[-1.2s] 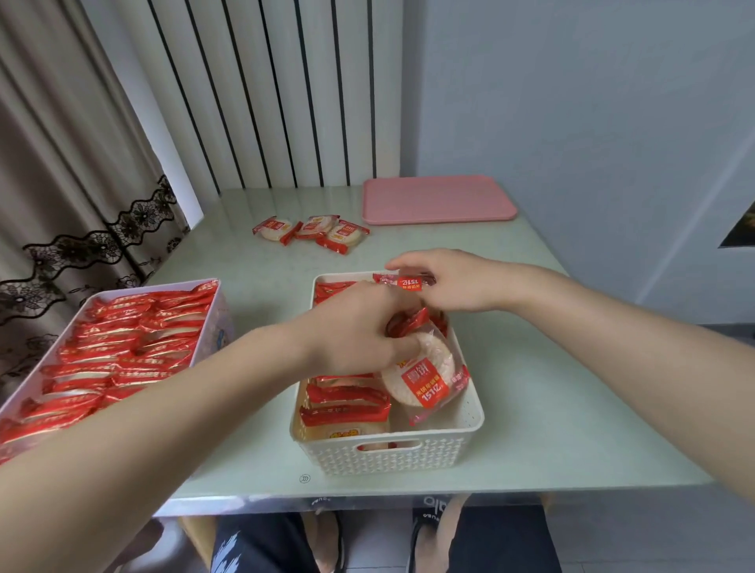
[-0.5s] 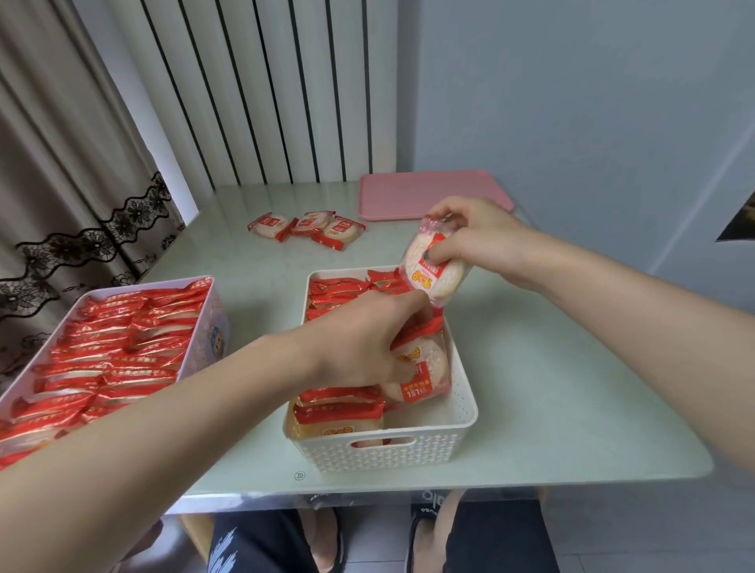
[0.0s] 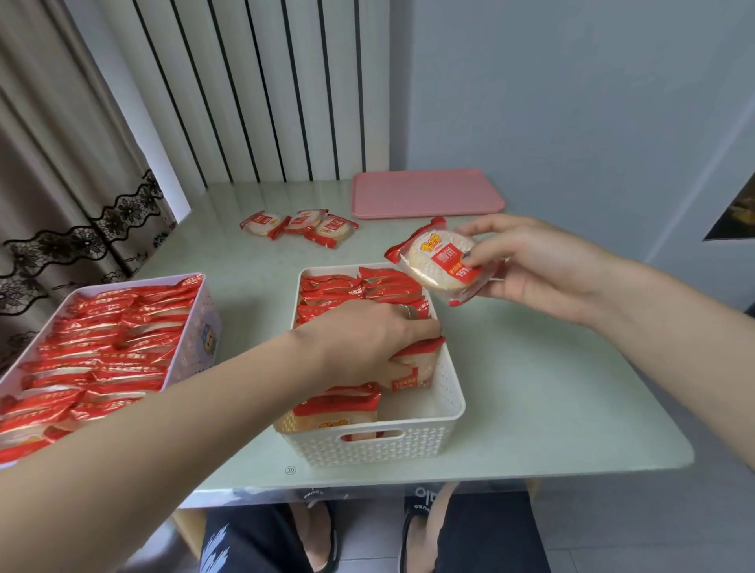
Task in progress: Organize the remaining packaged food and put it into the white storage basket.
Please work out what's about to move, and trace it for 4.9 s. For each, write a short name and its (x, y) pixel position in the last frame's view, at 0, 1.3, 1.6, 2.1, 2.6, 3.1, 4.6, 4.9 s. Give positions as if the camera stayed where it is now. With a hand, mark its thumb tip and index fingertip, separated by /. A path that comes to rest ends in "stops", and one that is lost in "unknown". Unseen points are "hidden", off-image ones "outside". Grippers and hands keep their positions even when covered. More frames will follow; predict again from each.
red rice cracker packet: (442, 261) (395, 357) (408, 386) stops
red rice cracker packet: (264, 223) (264, 223) (264, 223) (264, 223) (264, 223) (268, 221) (359, 241) (368, 330)
red rice cracker packet: (304, 220) (304, 220) (304, 220) (304, 220) (304, 220) (304, 220) (373, 218) (377, 315)
red rice cracker packet: (332, 230) (332, 230) (332, 230) (332, 230) (332, 230) (333, 240) (378, 182) (400, 278)
left hand: (417, 364)/(443, 322) (390, 415)/(361, 335) (377, 409)/(362, 317) (366, 391)/(357, 307) (274, 208)/(260, 215) (286, 228)/(251, 219) (379, 190)/(387, 193) (381, 287)/(366, 284)
right hand: (462, 265)/(448, 237) (397, 369)/(400, 334) (385, 373)/(367, 295) (389, 374)/(367, 309) (340, 219)/(355, 214) (317, 238)/(334, 219) (387, 188)/(377, 185) (410, 288)/(407, 268)

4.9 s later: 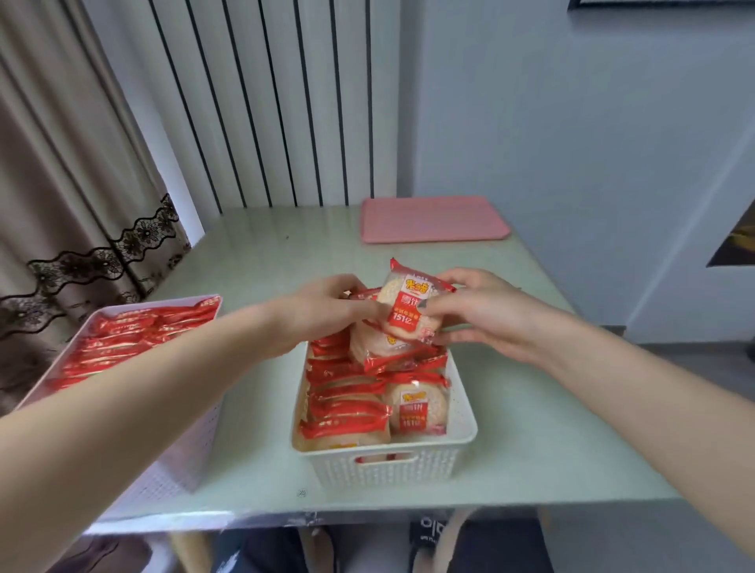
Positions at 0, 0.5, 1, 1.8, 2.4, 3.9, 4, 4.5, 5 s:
white woven plastic basket: (383, 402) (383, 402) (383, 402) (383, 402) (383, 402) (383, 402) (383, 402) (383, 402) (395, 340)
red rice cracker packet: (380, 352) (362, 346) (377, 351) (375, 335) (399, 333) hidden hidden hidden hidden
red rice cracker packet: (389, 338) (380, 310) (390, 301) (431, 380) (420, 422) hidden hidden hidden hidden
red rice cracker packet: (412, 302) (422, 385) (416, 412) (419, 433) hidden hidden hidden hidden hidden
left hand: (394, 310)/(378, 307) (371, 314)/(350, 288) (375, 315)/(360, 291) (387, 369)/(376, 310) (391, 351)/(377, 305) (395, 412)/(389, 347) (392, 415)/(384, 350) (357, 354)/(331, 304) (353, 293)/(347, 297)
right hand: (421, 312)/(418, 293) (427, 372)/(403, 353) (425, 390)/(433, 359) (450, 368)/(439, 351) (444, 411)/(446, 390) (372, 397)/(373, 354) (373, 414)/(376, 356) (396, 387)/(396, 346) (450, 305)/(437, 313)

